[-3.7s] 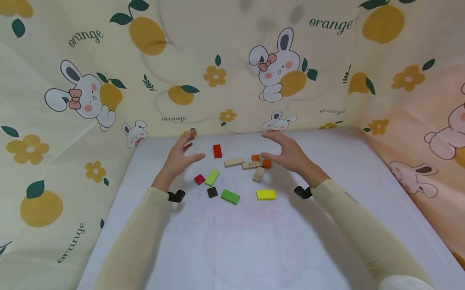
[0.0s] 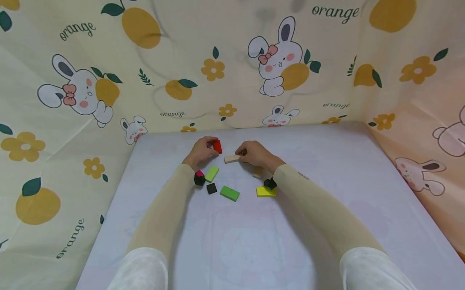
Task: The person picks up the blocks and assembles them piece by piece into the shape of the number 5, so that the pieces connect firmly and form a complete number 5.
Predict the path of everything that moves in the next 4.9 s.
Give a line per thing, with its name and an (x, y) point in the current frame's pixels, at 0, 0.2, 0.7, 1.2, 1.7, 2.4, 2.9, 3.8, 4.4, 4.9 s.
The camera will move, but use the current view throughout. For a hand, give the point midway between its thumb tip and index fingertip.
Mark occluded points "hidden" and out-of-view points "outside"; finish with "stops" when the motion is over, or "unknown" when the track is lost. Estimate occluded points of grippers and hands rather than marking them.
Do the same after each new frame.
plain wooden block: (233, 159) (233, 159) (234, 152) (235, 145) stops
left hand: (223, 146) (223, 146) (224, 146) (229, 146) (230, 148) (231, 149) (231, 148) (238, 151) (239, 155) (241, 157)
right hand: (242, 156) (242, 156) (243, 150) (245, 143) (247, 144) (245, 144) (245, 144) (258, 148) stops

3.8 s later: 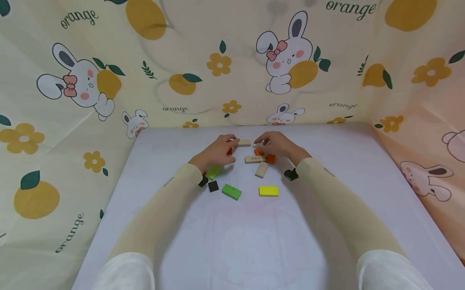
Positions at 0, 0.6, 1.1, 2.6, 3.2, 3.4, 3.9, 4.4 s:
orange cube: (259, 151) (258, 151) (258, 149) (253, 143) (253, 143) (254, 143) (254, 143) hidden
left hand: (241, 149) (242, 153) (244, 155) (244, 155) (241, 153) (242, 150) (230, 134) (217, 167)
right hand: (261, 146) (263, 151) (263, 149) (258, 142) (258, 140) (259, 139) (259, 130) (243, 141)

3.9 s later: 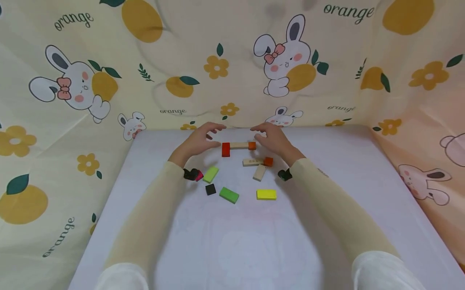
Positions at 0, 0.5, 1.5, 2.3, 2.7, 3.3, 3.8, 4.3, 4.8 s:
light green block: (211, 174) (211, 174) (211, 175) (217, 169) (223, 164) stops
left hand: (228, 137) (214, 170) (216, 174) (223, 169) (228, 164) (229, 162) (230, 162) (230, 163) (229, 157)
right hand: (257, 133) (241, 144) (238, 150) stops

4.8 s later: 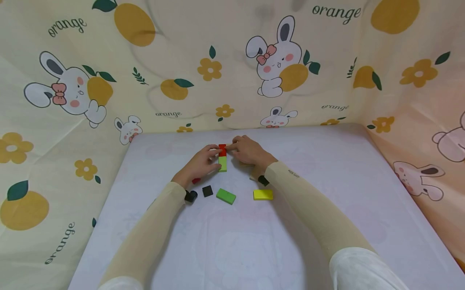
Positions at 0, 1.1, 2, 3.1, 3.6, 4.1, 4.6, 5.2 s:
wooden block with printed marks: hidden hidden hidden (248, 162) (248, 162) (245, 160) (238, 162) (235, 166)
left hand: (226, 158) (228, 160) (229, 159) (224, 169) stops
right hand: (234, 150) (235, 149) (235, 148) (252, 162) (251, 162) (248, 160) (242, 162) (238, 166)

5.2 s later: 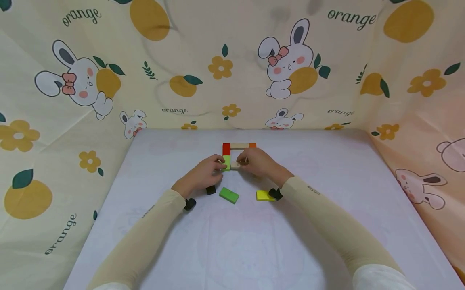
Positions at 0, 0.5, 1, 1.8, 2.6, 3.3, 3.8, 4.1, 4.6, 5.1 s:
orange cube: hidden hidden hidden hidden hidden (268, 163) (268, 162) (266, 159) (257, 156) (253, 160)
left hand: (229, 171) (229, 172) (230, 172) (232, 170) (240, 177) unknown
right hand: (242, 165) (242, 167) (242, 167) (242, 167) (243, 167) (266, 152) (271, 162) (269, 158) (260, 155) (256, 161)

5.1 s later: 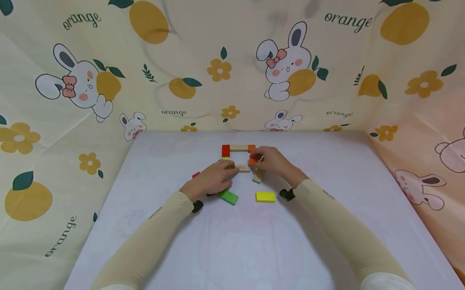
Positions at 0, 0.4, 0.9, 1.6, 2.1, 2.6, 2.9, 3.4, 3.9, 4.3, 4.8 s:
right hand: (255, 162) (257, 165) (256, 169) (255, 169) (254, 169) (269, 157) (273, 163) (267, 173) (265, 176) (265, 176) (269, 175)

